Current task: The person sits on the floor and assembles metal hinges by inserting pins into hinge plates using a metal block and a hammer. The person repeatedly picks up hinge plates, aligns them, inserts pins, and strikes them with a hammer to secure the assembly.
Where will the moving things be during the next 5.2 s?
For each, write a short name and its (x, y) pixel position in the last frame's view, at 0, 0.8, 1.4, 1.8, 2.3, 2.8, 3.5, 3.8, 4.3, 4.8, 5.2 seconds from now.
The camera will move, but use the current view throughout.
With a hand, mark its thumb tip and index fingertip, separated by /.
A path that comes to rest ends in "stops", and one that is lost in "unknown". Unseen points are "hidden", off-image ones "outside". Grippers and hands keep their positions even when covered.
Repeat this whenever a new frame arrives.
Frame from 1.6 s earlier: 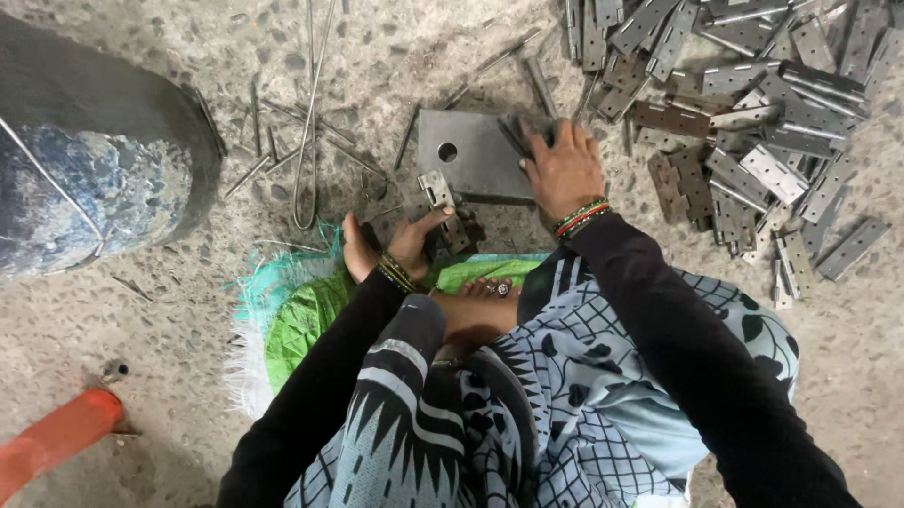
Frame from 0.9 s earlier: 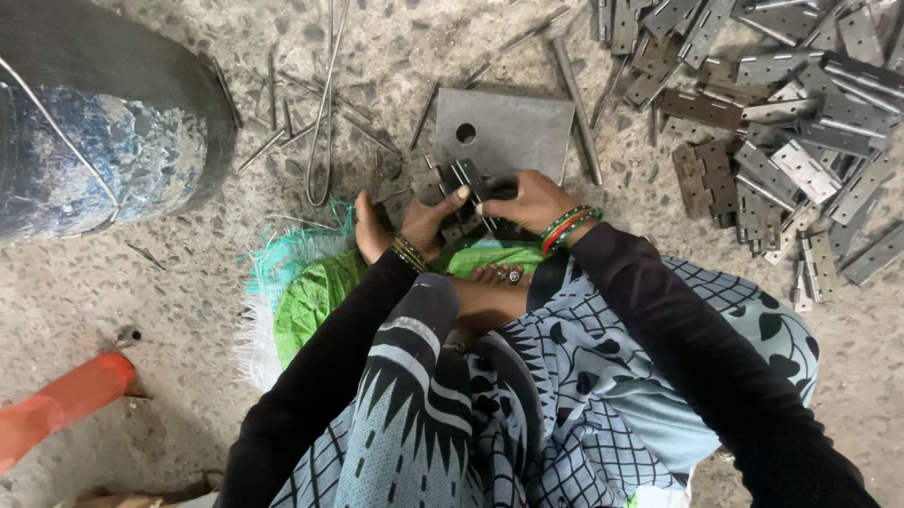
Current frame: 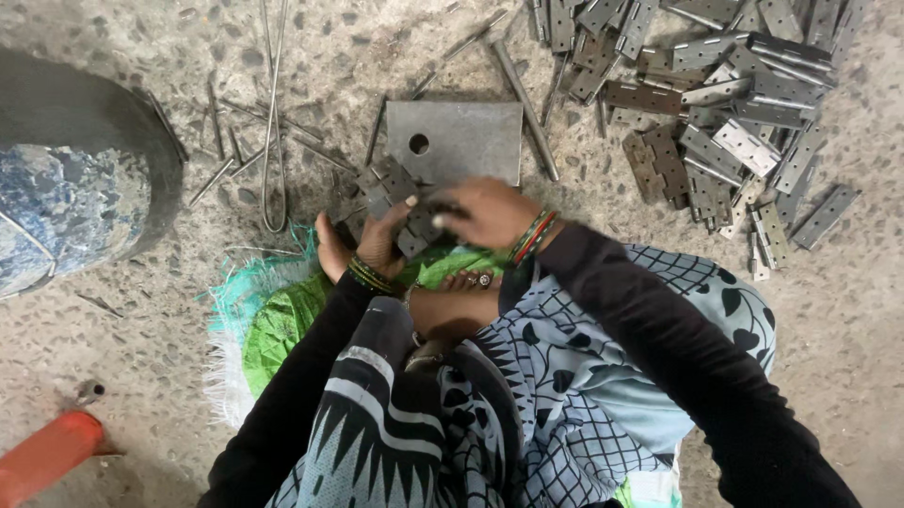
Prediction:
dark steel hinge: hidden (576, 40) (473, 139) (413, 187) (430, 198) hidden hidden hidden hidden hidden hidden
steel hinge: hidden hidden hidden hidden hidden hidden (548, 48) (484, 131) (426, 206) hidden hidden
rusty brown hinge: (655, 167) (655, 167) (655, 167) (655, 167) (655, 167) (655, 167) (655, 167) (655, 167) (655, 167) (647, 161) (519, 148)
right hand: (451, 213)/(445, 191) (549, 72)/(532, 43) (484, 159)/(489, 130) (437, 208)/(438, 185) (441, 185)/(447, 169) (514, 103)/(539, 77) (531, 102)/(541, 48) (476, 145)/(494, 154) (435, 254)/(423, 203) (672, 131)/(686, 113) (517, 136)/(538, 114)

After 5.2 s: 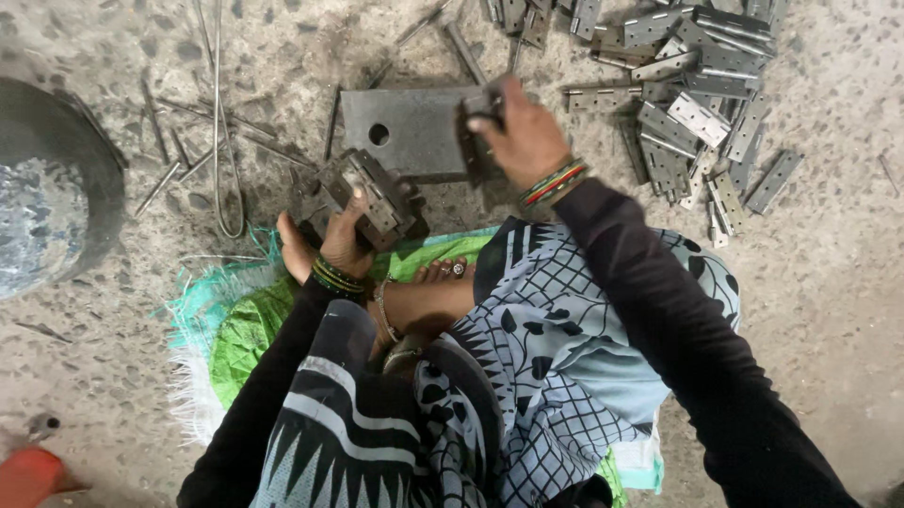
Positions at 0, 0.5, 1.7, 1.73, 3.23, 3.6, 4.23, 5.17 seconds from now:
metal hammer: (466, 56) (466, 56) (466, 56) (466, 56) (466, 56) (432, 92) (294, 172) (433, 102)
stack of metal hinges: (374, 198) (362, 208) (378, 197) (378, 196) (361, 189) (418, 128) (415, 127) (368, 135)
rusty brown hinge: (482, 134) (398, 203) hidden hidden hidden hidden hidden hidden
left hand: (359, 190)/(378, 177) (369, 205)/(379, 188) (375, 194)/(389, 189) (375, 194)/(388, 189) (389, 191)/(378, 167) (448, 152)/(421, 92) (439, 151)/(417, 102) (380, 147)/(368, 132)
right hand: (481, 122)/(500, 98) (396, 191)/(396, 170) (550, 50)/(547, 46) (551, 43)/(541, 45) (450, 177)/(463, 151) (497, 130)/(517, 111) (478, 159)/(478, 161) (514, 125)/(534, 136)

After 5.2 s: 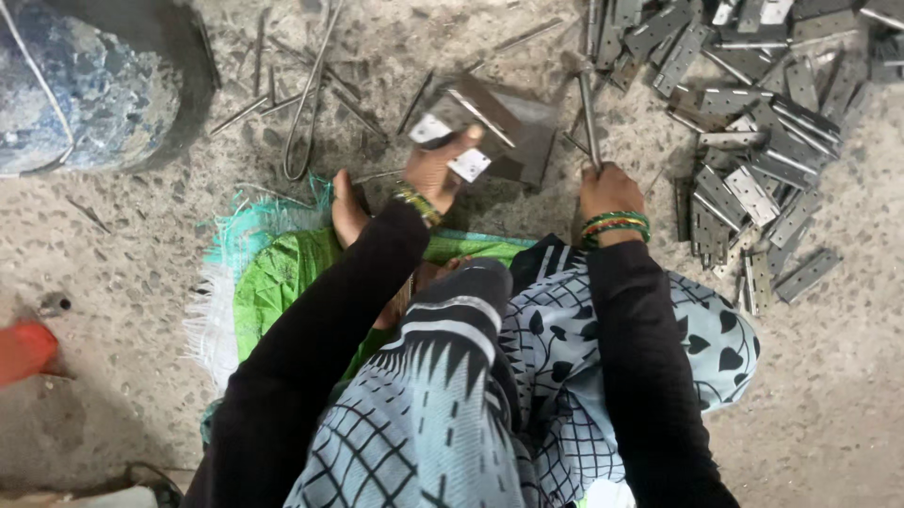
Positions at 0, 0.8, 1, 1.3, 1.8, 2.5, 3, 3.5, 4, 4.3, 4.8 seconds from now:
metal hammer: (588, 116) (737, 102) stops
stack of metal hinges: hidden hidden hidden hidden hidden (473, 181) (463, 188) (458, 184) (454, 187) (459, 183) (459, 179)
steel hinge: hidden hidden hidden hidden hidden hidden hidden (685, 61) (542, 139) (534, 140) hidden
left hand: (472, 142)/(461, 125) (262, 65)/(237, 32) (331, 15)/outside (494, 198)/(500, 180) (475, 182)/(483, 175) (457, 171)/(459, 170) (462, 181)/(465, 174) (457, 173)/(467, 177) (459, 176)/(471, 176) (464, 175)/(479, 171) (456, 173)/(460, 172)
right hand: (592, 165)/(604, 181) (765, 223)/(824, 209) (747, 216)/(787, 202) (744, 181)/(764, 173) (589, 103)/(596, 103) (493, 196)/(503, 207) (711, 212)/(742, 186) (691, 102)/(715, 62) (544, 170)/(562, 138) (524, 161)/(557, 138) (660, 181)/(683, 188)

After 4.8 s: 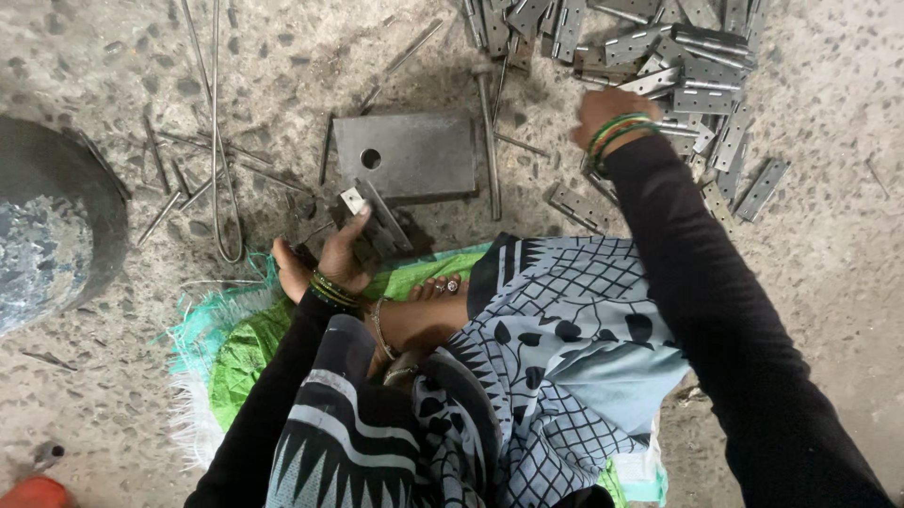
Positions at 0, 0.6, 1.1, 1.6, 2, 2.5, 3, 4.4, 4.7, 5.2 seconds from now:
stack of metal hinges: (374, 217) (366, 226) (364, 222) (363, 228) (376, 219) (361, 215) (360, 215) (361, 226) (356, 223) (363, 218)
steel hinge: hidden (545, 68) (433, 93) (379, 211) (390, 210) hidden hidden hidden hidden hidden
steel hinge: (610, 184) (610, 184) (610, 184) (610, 184) (610, 184) (605, 176) (601, 169) (417, 188) (370, 221) (369, 199)
right hand: (573, 137)/(598, 133) (544, 50)/(535, 50) (456, 131)/(448, 136) (398, 228)/(414, 208) (403, 200)/(399, 195) (487, 191)/(501, 179) (603, 190)/(620, 159) (421, 175)/(442, 176) (398, 231)/(404, 204) (396, 215)/(392, 181)

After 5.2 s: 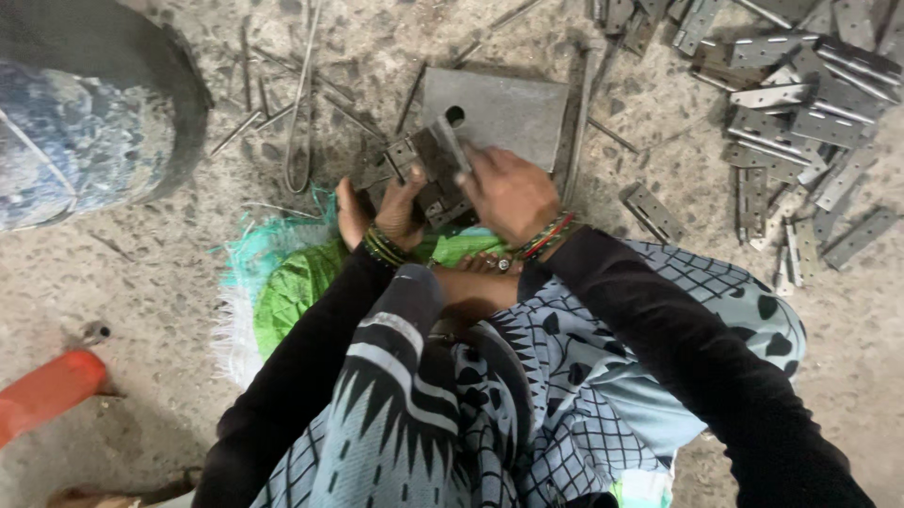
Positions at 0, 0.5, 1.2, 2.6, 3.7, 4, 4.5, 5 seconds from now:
steel hinge: (653, 213) (637, 202) (513, 97) hidden hidden hidden hidden hidden
steel hinge: (860, 237) (860, 237) (860, 237) (845, 244) (526, 79) (438, 162) (450, 167) (451, 155)
left hand: (418, 166)/(425, 160) (429, 171)/(429, 158) (429, 174)/(432, 167) (433, 164)/(443, 157) (431, 171)/(440, 164) (423, 176)/(423, 160) stops
right hand: (464, 180)/(467, 144) (638, 212)/(663, 183) (527, 110)/(516, 50) (847, 203)/(887, 218) (525, 120)/(526, 139) (452, 188)/(475, 183) (468, 173)/(472, 178) (474, 163)/(473, 165)

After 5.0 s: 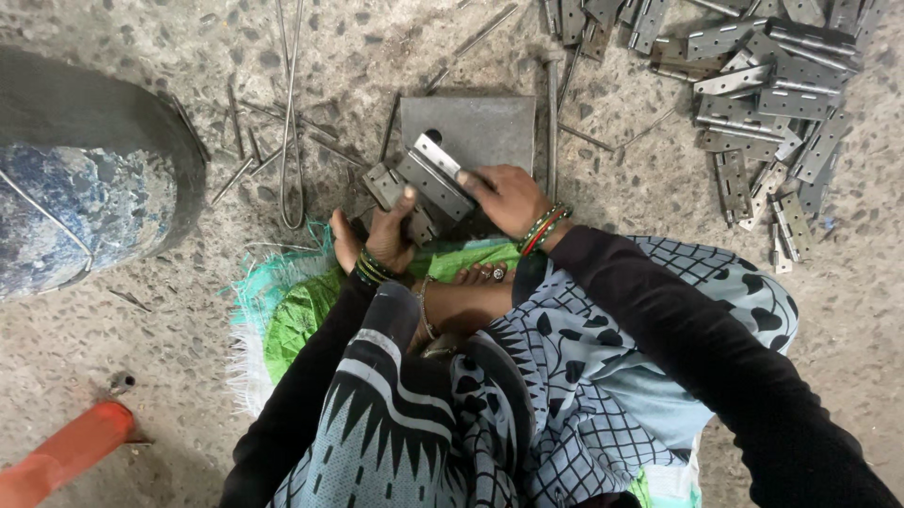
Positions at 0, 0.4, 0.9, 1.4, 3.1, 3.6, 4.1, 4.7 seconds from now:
metal hammer: (552, 130) (552, 130) (521, 102) (449, 132) (539, 111) (586, 160) stops
stack of metal hinges: (420, 190) (408, 196) (470, 139) (464, 134) (399, 123) hidden hidden hidden
steel hinge: hidden hidden hidden hidden hidden hidden (739, 189) (513, 90)
left hand: (408, 195)/(415, 183) (417, 195)/(415, 180) (485, 166)/(478, 118) (486, 157)/(478, 121) (385, 124)/(385, 116) unknown
right hand: (464, 181)/(465, 182) (455, 210)/(461, 190) (529, 134)/(548, 132) (523, 156)/(525, 157) (551, 152)/(566, 160) (699, 146)/(704, 135) (728, 207)/(771, 183) (501, 122)/(525, 89)

